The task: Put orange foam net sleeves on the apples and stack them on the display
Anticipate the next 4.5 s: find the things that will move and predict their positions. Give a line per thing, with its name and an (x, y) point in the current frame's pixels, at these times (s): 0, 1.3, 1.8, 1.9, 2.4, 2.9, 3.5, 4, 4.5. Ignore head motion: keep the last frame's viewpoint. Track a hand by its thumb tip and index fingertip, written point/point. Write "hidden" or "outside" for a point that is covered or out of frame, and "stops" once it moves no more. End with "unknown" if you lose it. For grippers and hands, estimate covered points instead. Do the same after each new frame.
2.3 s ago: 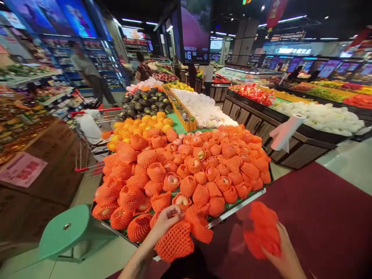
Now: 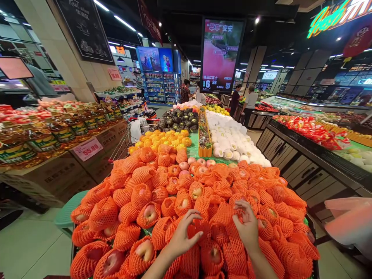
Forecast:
orange foam net sleeve: (187, 257) hidden hidden (206, 267) outside outside outside outside outside
yellowish apple: hidden hidden (236, 163) (232, 184) outside outside (171, 265) (176, 269) (178, 267)

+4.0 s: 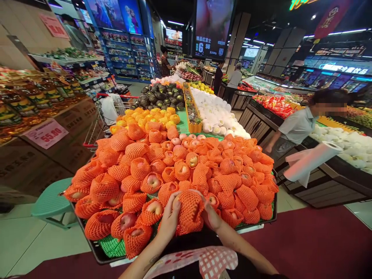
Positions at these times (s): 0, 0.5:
left hand: (179, 199)/(182, 195) (187, 205)/(187, 206)
right hand: (201, 202)/(188, 199) (190, 217)/(190, 196)

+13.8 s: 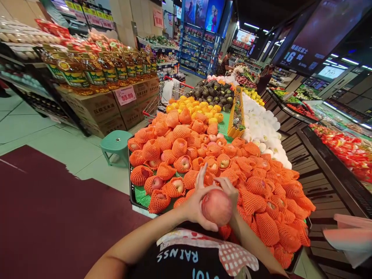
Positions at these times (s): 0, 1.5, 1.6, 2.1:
red apple: (217, 207) hidden (208, 201) (206, 199)

